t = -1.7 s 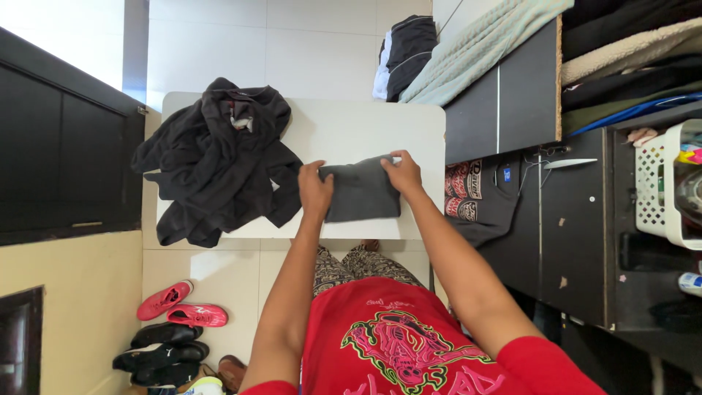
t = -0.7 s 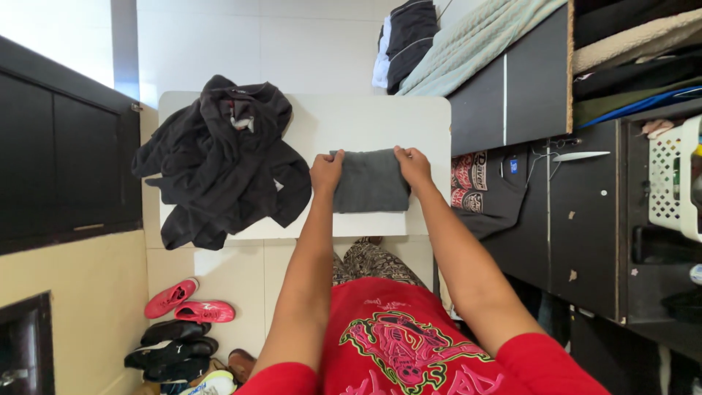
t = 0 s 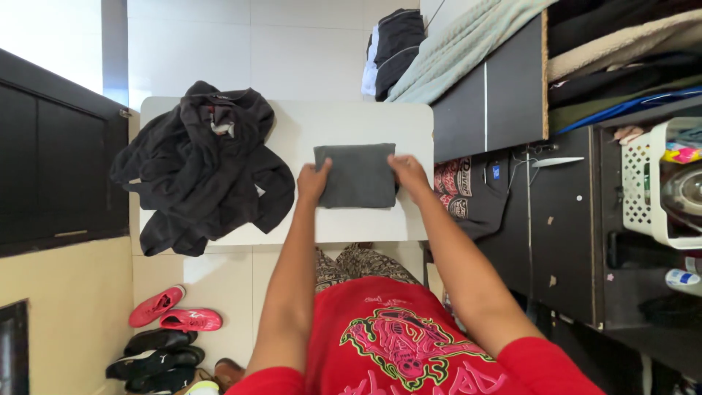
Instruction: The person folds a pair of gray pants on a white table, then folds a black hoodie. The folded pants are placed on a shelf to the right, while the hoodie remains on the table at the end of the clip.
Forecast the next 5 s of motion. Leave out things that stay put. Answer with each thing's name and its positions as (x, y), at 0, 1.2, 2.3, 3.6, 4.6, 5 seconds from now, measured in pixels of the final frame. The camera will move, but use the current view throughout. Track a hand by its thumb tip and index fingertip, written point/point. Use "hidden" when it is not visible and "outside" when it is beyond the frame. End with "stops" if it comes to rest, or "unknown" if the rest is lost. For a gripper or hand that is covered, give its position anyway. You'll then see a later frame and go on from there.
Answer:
folded gray garment: (355, 176) (354, 178) (360, 177) (348, 103) (341, 151) (336, 147)
left hand: (329, 160)/(318, 167) (321, 192)/(313, 191) (328, 177)/(316, 177) (316, 134)/(312, 123) (310, 152)/(307, 152) (315, 140)/(309, 133)
right hand: (390, 156)/(396, 160) (376, 201)/(386, 202) (389, 174)/(400, 172) (380, 140)/(384, 130) (376, 160)/(378, 164) (364, 155)/(374, 156)

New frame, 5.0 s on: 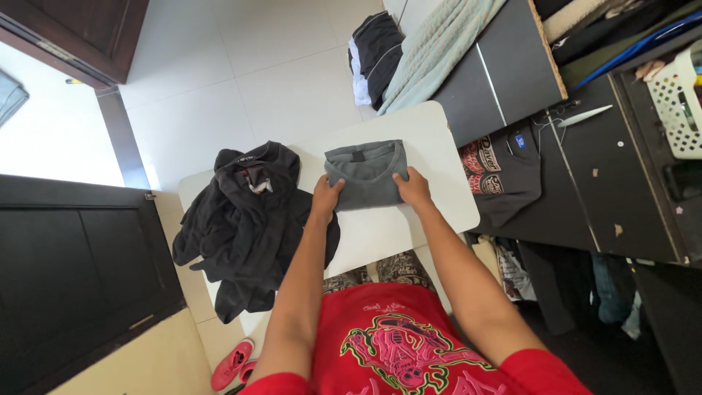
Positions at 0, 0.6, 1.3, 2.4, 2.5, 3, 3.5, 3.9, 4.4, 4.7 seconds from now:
folded gray garment: (366, 176) (369, 176) (368, 172) (409, 140) (411, 140) (421, 138) stops
black hoodie with white LOVE print: (248, 215) (248, 215) (248, 215) (248, 215) (248, 215) (248, 215) (258, 222) (258, 231) (285, 205) (311, 206)
left hand: (345, 176)/(335, 170) (338, 196)/(333, 189) (371, 210)/(370, 184) (405, 175)/(406, 156) (398, 175)/(397, 161) (320, 184)/(318, 176) (258, 216)/(247, 208) (264, 217)/(255, 201) (243, 197)/(253, 194) (310, 217)/(294, 194)
right hand: (394, 174)/(401, 172) (406, 180)/(408, 179) (379, 201)/(376, 179) (437, 167)/(432, 139) (434, 168)/(431, 142) (360, 184)/(358, 163) (283, 217)/(269, 197) (266, 216)/(270, 199) (321, 160)/(325, 170) (356, 143)/(353, 136)

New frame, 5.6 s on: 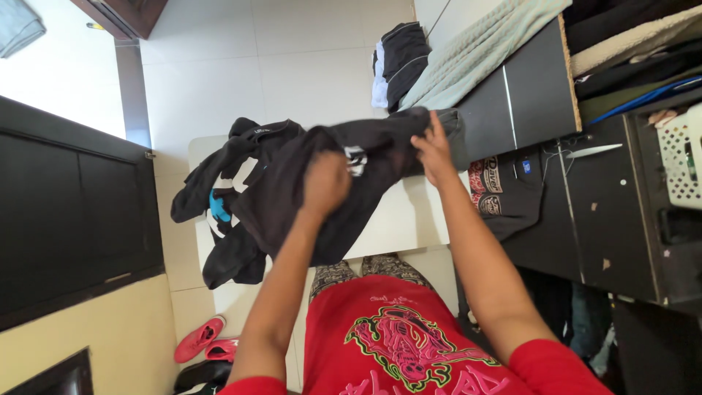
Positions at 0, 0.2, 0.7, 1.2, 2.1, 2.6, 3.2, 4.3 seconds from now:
black hoodie with white LOVE print: (324, 176) (321, 178) (324, 181) (328, 180) (335, 178) (330, 180) (327, 174) (337, 182)
left hand: (345, 169)/(345, 166) (369, 228)/(361, 210) (375, 211)/(376, 206) (377, 179)/(371, 181) (353, 191)/(356, 190) (380, 215)/(384, 213) (354, 173)/(353, 174) (395, 192)/(392, 187)
right hand: (411, 138)/(432, 110) (412, 146)/(424, 118) (403, 178)/(389, 159) (406, 175)/(398, 168) (421, 170)/(412, 159) (414, 196)/(401, 179) (432, 165)/(430, 172) (422, 178)/(410, 140)

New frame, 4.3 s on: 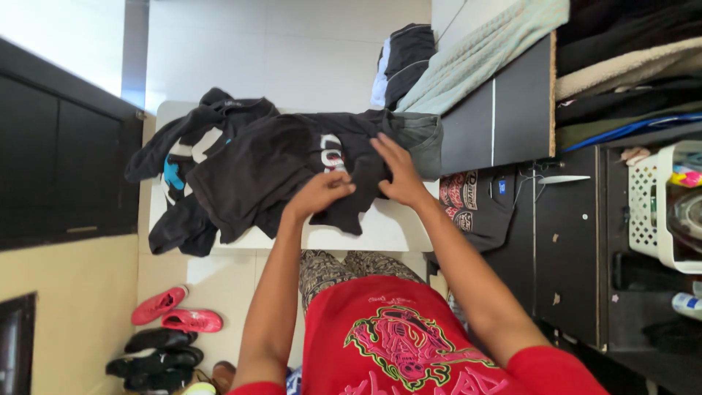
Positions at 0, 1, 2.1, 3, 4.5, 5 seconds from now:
left hand: (354, 190)/(354, 184) (343, 186)/(327, 183) (325, 158)/(308, 138) (275, 148)/(277, 150) (375, 210)/(379, 180) (373, 202)/(370, 201)
right hand: (383, 181)/(373, 139) (358, 169)/(351, 161) (386, 147)/(376, 148) (403, 161)/(406, 155) (381, 188)/(382, 190) (374, 153)/(380, 154)

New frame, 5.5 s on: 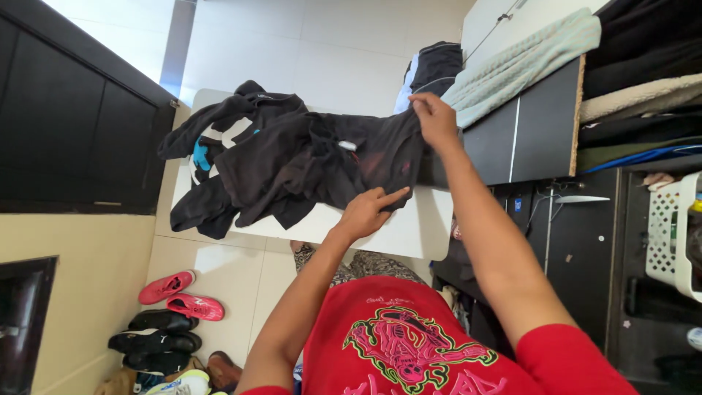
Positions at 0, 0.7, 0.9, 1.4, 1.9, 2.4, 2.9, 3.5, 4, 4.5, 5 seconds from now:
black hoodie with white LOVE print: (318, 166) (320, 162) (316, 163) (321, 150) (340, 148) (338, 173) (337, 153) (321, 152) stops
left hand: (390, 211)/(407, 190) (385, 203)/(387, 177) (363, 210)/(359, 204) (298, 150)/(294, 136) (320, 135)/(292, 118) (303, 155)/(300, 153) (302, 152)/(293, 138) (284, 156)/(289, 142) (280, 189)/(289, 150) (256, 144)/(270, 141) (240, 155)/(224, 137)
right hand: (414, 100)/(408, 95) (429, 129)/(419, 120) (406, 154)/(394, 134) (413, 132)/(409, 132) (420, 130)/(423, 131) (471, 173)/(480, 178) (457, 181)/(470, 187) (384, 152)/(398, 137) (324, 150)/(313, 134) (331, 114)/(327, 100) (365, 168)/(370, 165)

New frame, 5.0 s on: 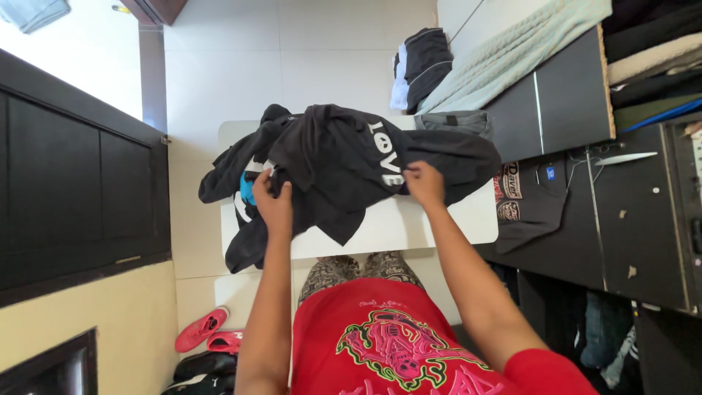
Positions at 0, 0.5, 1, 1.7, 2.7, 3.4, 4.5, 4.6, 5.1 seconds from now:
black hoodie with white LOVE print: (362, 165) (363, 164) (375, 162) (378, 167) (368, 171) (368, 170) (375, 172) (378, 172) (381, 170)
left hand: (289, 183)/(269, 169) (386, 225)/(389, 219) (435, 202)/(433, 195) (415, 172)/(403, 182) (412, 209)/(412, 195) (414, 224)/(390, 217) (432, 212)/(424, 186) (436, 210)/(432, 185) (430, 169)/(426, 177)
right hand: (406, 170)/(409, 166) (443, 190)/(465, 183) (464, 181)/(472, 160) (449, 206)/(448, 188) (472, 161)/(469, 163) (435, 209)/(431, 196) (444, 190)/(428, 196) (449, 193)/(432, 198) (441, 195)/(440, 186)

